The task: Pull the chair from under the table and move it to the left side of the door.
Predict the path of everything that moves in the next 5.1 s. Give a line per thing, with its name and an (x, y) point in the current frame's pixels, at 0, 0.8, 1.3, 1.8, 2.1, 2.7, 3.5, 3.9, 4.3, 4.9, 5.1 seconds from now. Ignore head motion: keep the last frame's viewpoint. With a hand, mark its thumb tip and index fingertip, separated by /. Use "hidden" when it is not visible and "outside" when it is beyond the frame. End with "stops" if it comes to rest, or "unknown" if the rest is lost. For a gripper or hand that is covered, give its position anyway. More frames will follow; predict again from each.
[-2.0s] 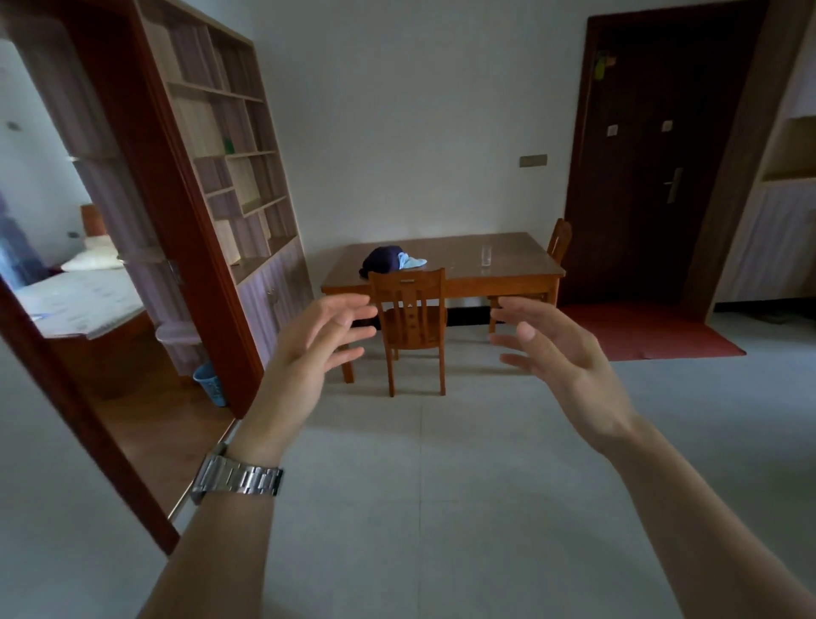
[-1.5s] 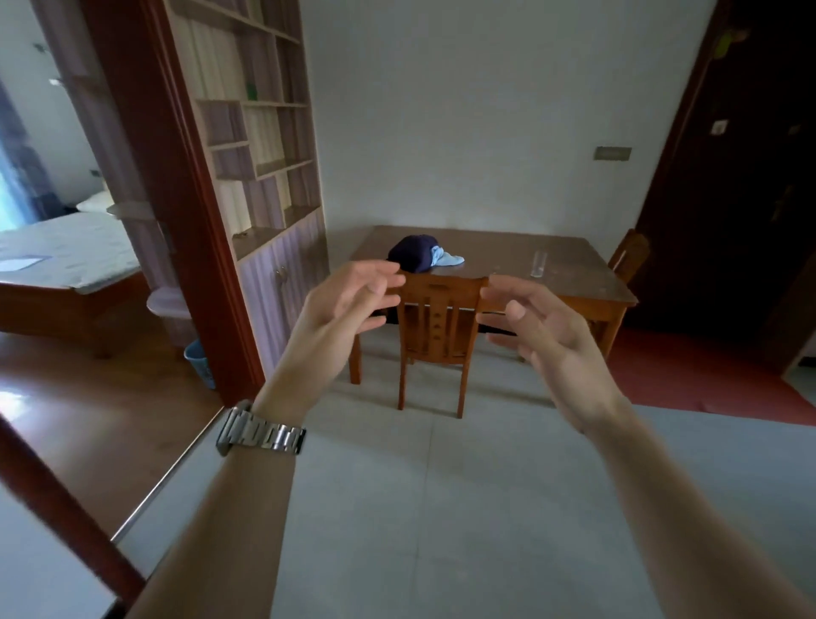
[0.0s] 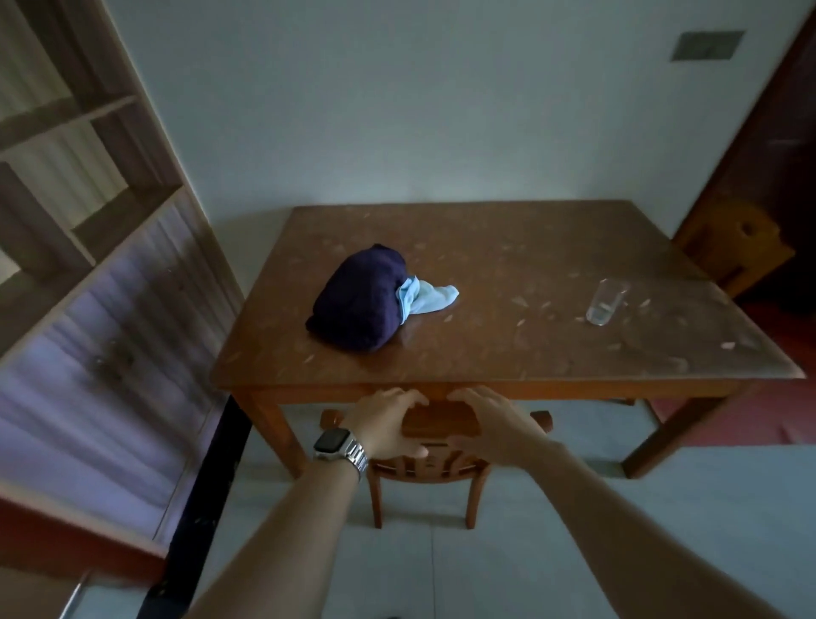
wooden slat-back chair: (433, 457) (435, 439) (434, 432) (434, 454) (425, 514) outside outside outside outside outside outside
left hand: (428, 451)/(426, 398) (436, 426)/(424, 427) (436, 389)/(429, 389) (439, 379)/(434, 364) (421, 426)/(409, 416) outside outside outside outside outside outside
right hand: (448, 437)/(448, 393) (446, 421)/(457, 426) (448, 387)/(449, 383) (447, 374)/(453, 366) (431, 423)/(443, 408) outside outside outside outside outside outside

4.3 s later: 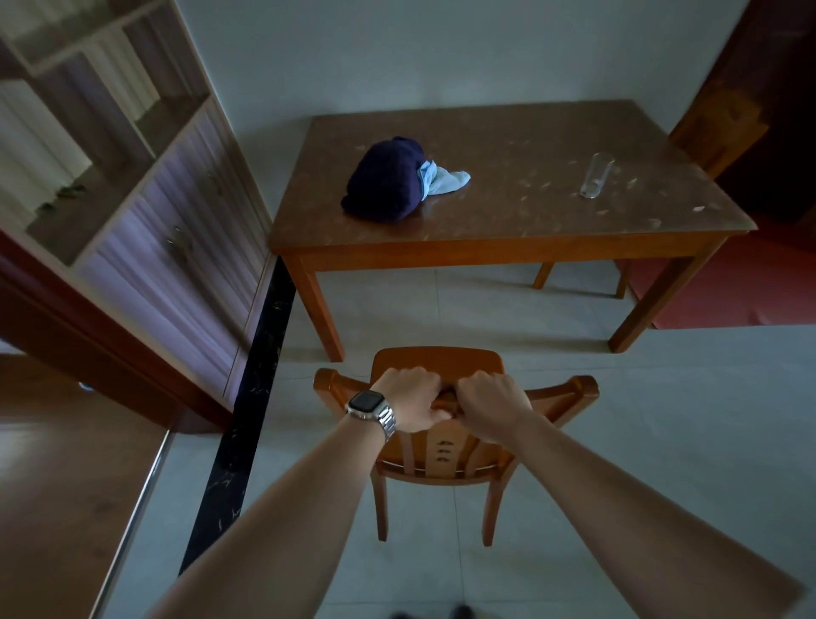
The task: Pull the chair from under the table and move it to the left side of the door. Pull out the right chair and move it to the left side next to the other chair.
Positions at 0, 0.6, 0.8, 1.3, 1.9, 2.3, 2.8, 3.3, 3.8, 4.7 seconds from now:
wooden slat-back chair: (442, 449) (389, 413) (305, 406) (129, 410) (29, 436) (28, 445) outside (12, 554) outside outside
left hand: (452, 408)/(439, 399) (393, 344)/(388, 335) (310, 326)/(307, 320) (147, 334)/(151, 321) (58, 371)/(75, 359) (60, 383)/(79, 367) (4, 516)/(4, 512) outside/(4, 618) outside unknown
right hand: (447, 398)/(464, 404) (401, 335)/(414, 335) (318, 313)/(324, 311) (162, 323)/(158, 316) (74, 361)/(87, 363) (67, 370)/(87, 369) (30, 501)/(47, 494) outside outside unknown

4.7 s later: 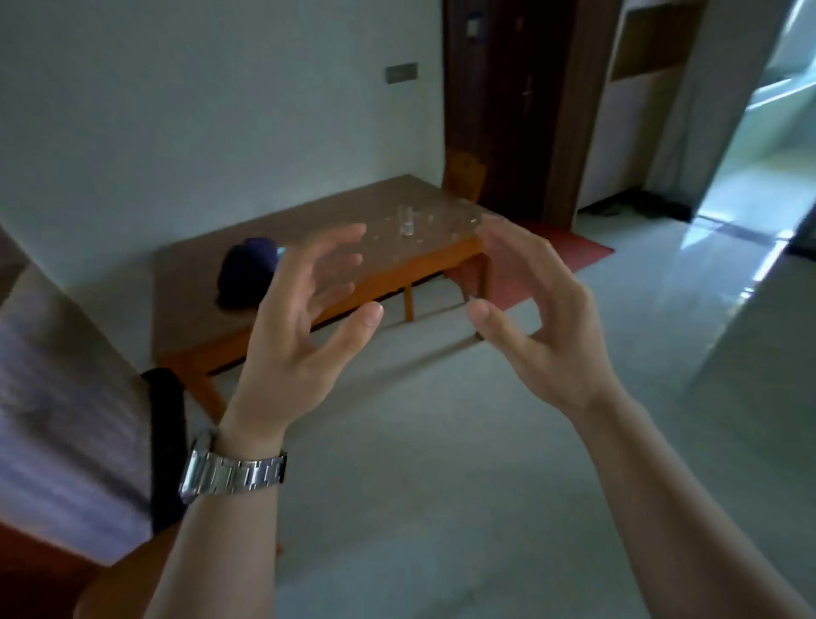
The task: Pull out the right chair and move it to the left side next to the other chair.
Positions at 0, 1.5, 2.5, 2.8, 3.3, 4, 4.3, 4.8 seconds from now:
left hand: (378, 299)/(356, 233) (729, 68)/(726, 45) (627, 61)/(623, 47) (605, 50)/(597, 40) (545, 59)/(539, 50) (484, 76)/(479, 67) (473, 84)/(468, 76) (457, 110)/(447, 110)
right hand: (468, 290)/(486, 219) (746, 71)/(745, 52) (634, 62)/(627, 53) (605, 55)/(594, 48) (549, 60)/(536, 53) (481, 78)/(468, 73) (470, 84)/(456, 86) (454, 108)/(441, 112)

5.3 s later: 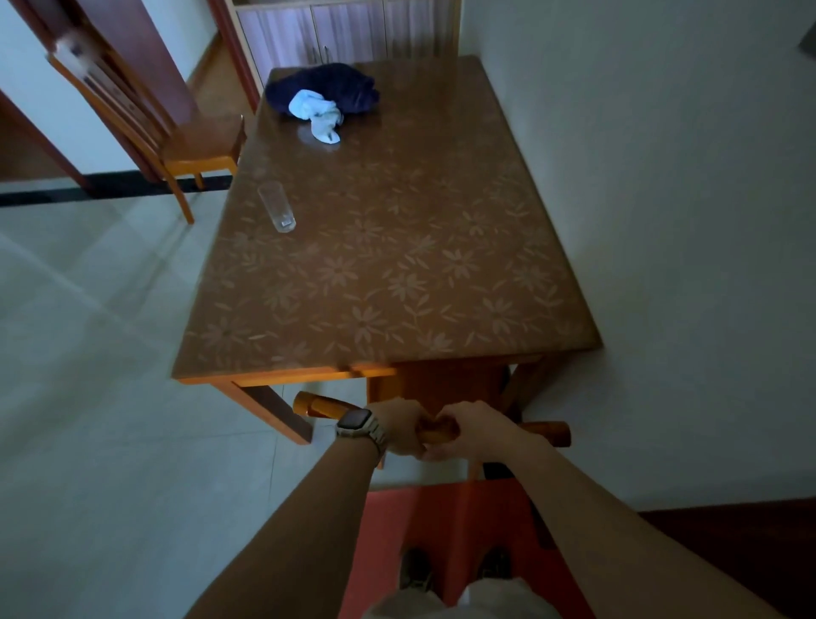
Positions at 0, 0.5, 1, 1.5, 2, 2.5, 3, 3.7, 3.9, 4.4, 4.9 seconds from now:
wooden slat-back chair: (437, 415) (437, 407) (437, 422) (431, 489) (424, 568) outside outside outside outside outside outside
left hand: (424, 454)/(429, 431) (428, 396)/(427, 396) (438, 377)/(441, 368) (433, 436)/(430, 420) (420, 587)/(411, 553) outside outside outside outside outside outside
right hand: (420, 457)/(434, 433) (437, 394)/(451, 393) (444, 379)/(466, 374) (446, 433)/(458, 419) (432, 580)/(454, 574) outside outside outside outside outside outside

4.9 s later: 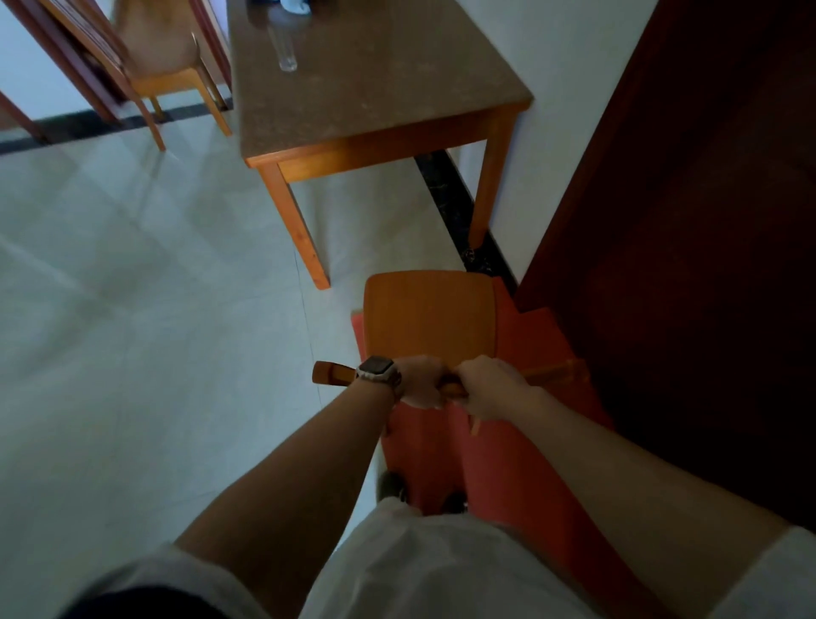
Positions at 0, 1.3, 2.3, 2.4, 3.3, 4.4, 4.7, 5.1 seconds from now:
wooden slat-back chair: (431, 345) (324, 289) (116, 300) (89, 287) outside outside outside outside
left hand: (437, 398)/(446, 396) (363, 206)/(363, 194) (170, 216)/(181, 206) (144, 209)/(155, 198) outside outside outside outside
right hand: (455, 395)/(461, 390) (371, 218)/(386, 202) (173, 225)/(191, 218) (147, 217)/(156, 209) outside outside outside outside

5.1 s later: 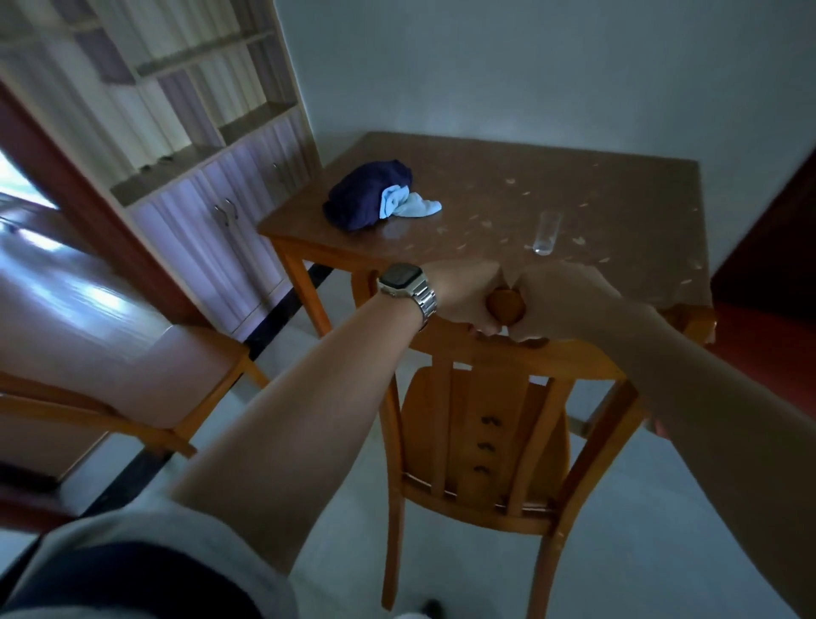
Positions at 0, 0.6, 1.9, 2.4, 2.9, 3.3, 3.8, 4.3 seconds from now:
wooden slat-back chair: (486, 447) (270, 410) (125, 363) (119, 377) (76, 425) (57, 454) (72, 436) (104, 417)
left hand: (492, 326)/(483, 324) (304, 316)/(289, 312) (155, 310)/(149, 305) (151, 325)/(153, 318) (109, 379)/(93, 370) (75, 426)/(65, 420) (89, 416)/(83, 412) (80, 455)/(97, 443)
right hand: (511, 335)/(518, 314) (313, 324)/(319, 314) (164, 314)/(165, 309) (162, 329)/(155, 324) (116, 379)/(108, 381) (75, 420)/(89, 429) (84, 410)/(102, 419) (87, 446)/(100, 454)

